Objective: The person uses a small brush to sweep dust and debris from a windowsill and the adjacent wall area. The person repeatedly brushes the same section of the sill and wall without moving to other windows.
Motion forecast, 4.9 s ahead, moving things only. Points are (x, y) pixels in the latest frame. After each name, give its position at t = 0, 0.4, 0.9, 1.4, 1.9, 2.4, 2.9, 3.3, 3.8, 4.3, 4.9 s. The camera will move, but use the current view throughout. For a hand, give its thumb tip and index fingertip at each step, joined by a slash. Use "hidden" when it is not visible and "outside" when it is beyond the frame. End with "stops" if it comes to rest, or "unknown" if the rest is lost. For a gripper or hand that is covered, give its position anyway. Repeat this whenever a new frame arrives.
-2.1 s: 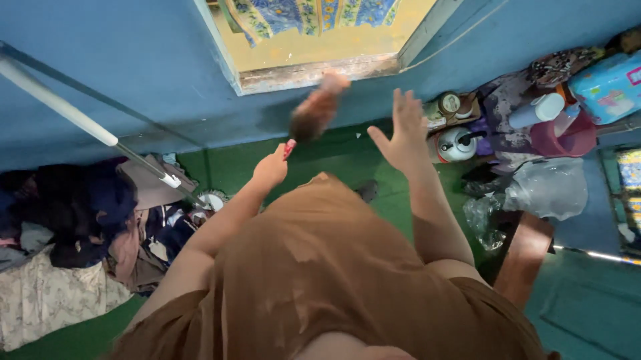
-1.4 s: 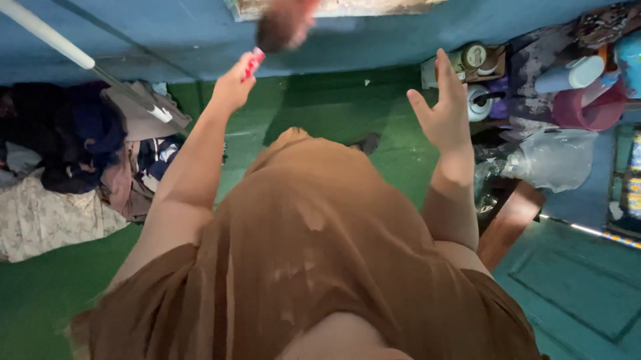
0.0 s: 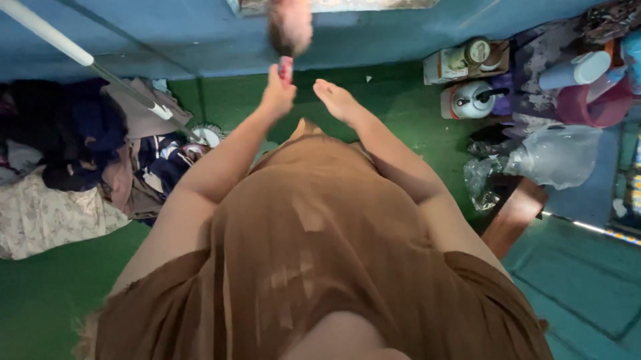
brown feather duster with pink handle: (289, 30) (328, 27) (409, 28) (420, 27) (374, 27) (323, 41) (355, 36) (395, 32) (369, 17) (388, 22) (351, 28)
left hand: (290, 88)/(279, 66) (299, 115)/(276, 74) (193, 121)/(152, 91) (215, 95)/(173, 60) (217, 97)/(177, 50) (265, 106)/(237, 56) (262, 111)/(231, 61) (261, 114)/(230, 63) (261, 118)/(231, 69) (261, 113)/(231, 62) (251, 116)/(218, 66)
right hand: (318, 88)/(319, 84) (326, 81)/(330, 81) (398, 71)/(397, 76) (408, 74)/(412, 77) (388, 76)/(393, 73) (354, 93)/(358, 88) (373, 96)/(376, 84) (381, 91)/(393, 71) (386, 68)/(391, 47) (398, 84)/(406, 64) (379, 83)/(385, 63)

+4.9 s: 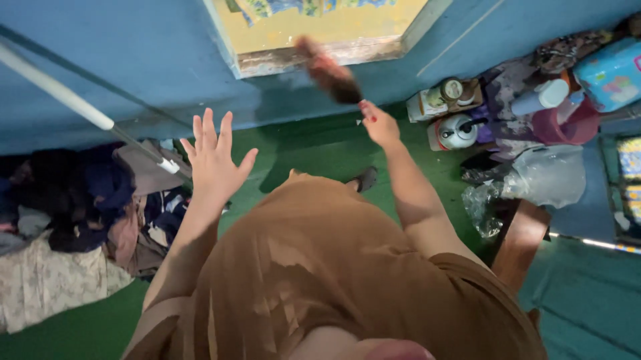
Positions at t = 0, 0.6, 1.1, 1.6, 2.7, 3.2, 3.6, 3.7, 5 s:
brown feather duster with pink handle: (335, 79) (339, 73) (333, 91) (350, 81) (349, 71) (310, 85) (405, 77) (401, 78) (341, 80)
right hand: (364, 121)/(368, 105) (358, 111)/(361, 99) (363, 137)/(359, 118) (355, 133)/(359, 113) (370, 115)/(368, 98) (337, 133)/(331, 113) (401, 127)/(407, 110) (400, 129)/(405, 113) (365, 130)/(362, 110)

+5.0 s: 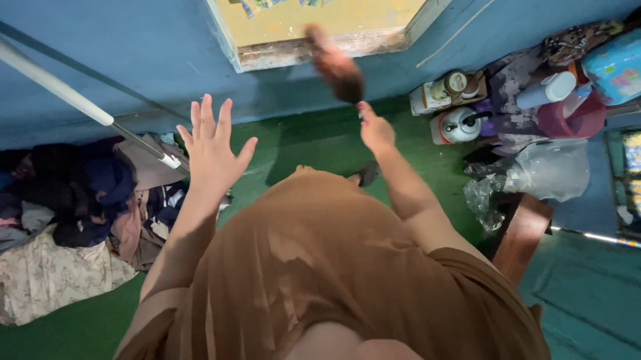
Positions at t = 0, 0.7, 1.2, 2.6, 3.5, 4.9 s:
brown feather duster with pink handle: (340, 73) (329, 78) (329, 80) (286, 87) (366, 70) (376, 71)
left hand: (255, 141)/(228, 101) (254, 141)/(226, 103) (254, 141)/(226, 103) (252, 150)/(224, 111) (246, 153)/(219, 116) (259, 150)/(233, 113)
right hand: (364, 124)/(361, 104) (359, 125)/(356, 106) (352, 130)/(352, 111) (327, 132)/(318, 113) (376, 115)/(374, 96) (387, 115)/(386, 96)

